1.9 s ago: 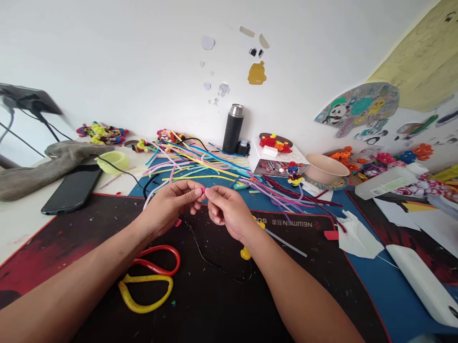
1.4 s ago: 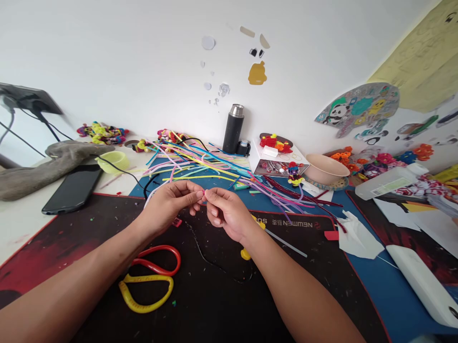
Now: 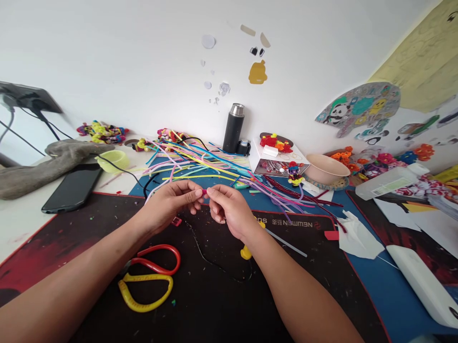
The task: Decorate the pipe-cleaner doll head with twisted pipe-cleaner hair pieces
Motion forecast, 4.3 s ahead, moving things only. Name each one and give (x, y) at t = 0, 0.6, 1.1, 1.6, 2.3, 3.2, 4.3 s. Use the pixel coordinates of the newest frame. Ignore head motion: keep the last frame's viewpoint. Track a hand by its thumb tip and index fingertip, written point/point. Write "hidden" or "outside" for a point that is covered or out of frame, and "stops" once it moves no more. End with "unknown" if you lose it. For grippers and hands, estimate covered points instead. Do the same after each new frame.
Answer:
left hand: (206, 191)/(203, 196) (205, 190)/(200, 194) (205, 190)/(200, 199) (207, 190)/(201, 199) (208, 191)/(201, 199) (208, 200)/(197, 201) (205, 194)/(197, 202)
right hand: (206, 188)/(209, 198) (202, 191)/(205, 189) (202, 194)/(201, 193) (200, 196)/(200, 194) (202, 197)/(201, 187) (202, 197)/(199, 191) (204, 193)/(200, 192)

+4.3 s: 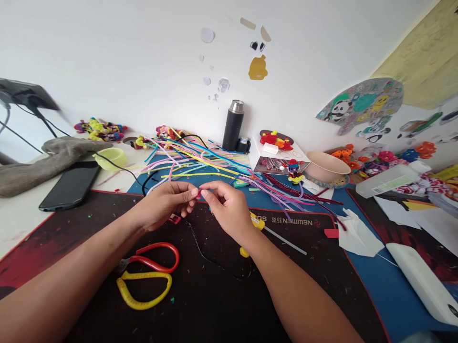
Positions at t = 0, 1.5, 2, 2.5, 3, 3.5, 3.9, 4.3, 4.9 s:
left hand: (204, 192)/(196, 200) (199, 193)/(200, 197) (197, 192)/(199, 194) (194, 192)/(206, 190) (198, 194)/(202, 194) (197, 195)/(202, 195) (201, 184)/(201, 185) (204, 188)/(201, 192) (205, 190)/(199, 195)
right hand: (203, 191)/(199, 190) (203, 191)/(203, 195) stops

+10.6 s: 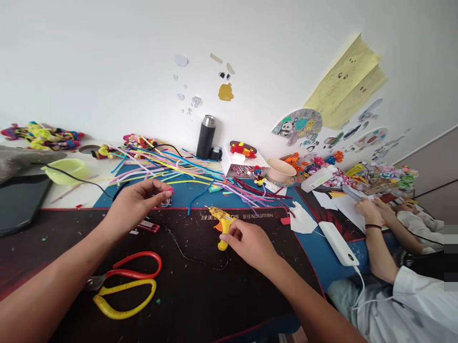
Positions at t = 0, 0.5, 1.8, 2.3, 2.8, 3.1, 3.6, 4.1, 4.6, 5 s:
small pink pipe-cleaner piece: (171, 191) (163, 185) (172, 193) (170, 193) (156, 179) (154, 178) (160, 182) stops
yellow hot glue gun: (224, 221) (222, 220) (187, 173) (189, 167) (199, 168) (202, 174) (199, 177) (197, 181) stops
left hand: (177, 192)/(169, 193) (170, 187)/(163, 189) (174, 191)/(173, 197) (171, 191)/(170, 199) (159, 178)/(157, 182) (156, 178)/(154, 182) (163, 181)/(159, 184) stops
right hand: (221, 233)/(231, 238) (221, 231)/(229, 233) (188, 178)/(197, 188) (186, 174)/(182, 184) (196, 174)/(192, 182) (200, 179)/(196, 198) (200, 182)/(189, 194) (193, 183)/(201, 211) (191, 185)/(198, 213) (189, 186)/(199, 213)

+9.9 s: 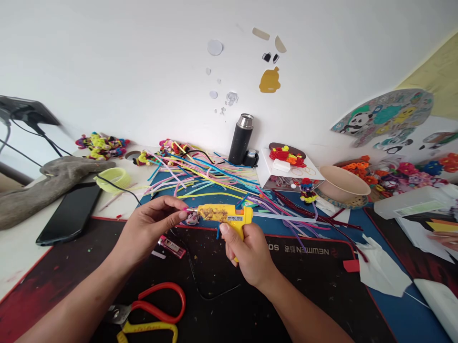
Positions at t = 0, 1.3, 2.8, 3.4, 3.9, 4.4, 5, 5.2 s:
small pink pipe-cleaner piece: (185, 211) (184, 210) (182, 207) (182, 208) (168, 202) (185, 211) (196, 226) (198, 226)
yellow hot glue gun: (228, 215) (228, 216) (228, 216) (228, 216) (229, 214) (240, 236) (259, 251) (254, 253)
left hand: (189, 212)/(185, 210) (188, 211)/(183, 208) (185, 210)/(179, 208) (184, 210)/(179, 208) (178, 208)/(169, 203) (187, 215)/(183, 212) (200, 228)/(195, 225) (198, 226)/(196, 224)
right hand: (220, 221)/(233, 257) (220, 221)/(232, 255) (221, 222)/(233, 255) (221, 223)/(232, 255) (221, 221)/(230, 244) (239, 231)/(234, 250) (251, 255)/(258, 277) (254, 262)/(263, 284)

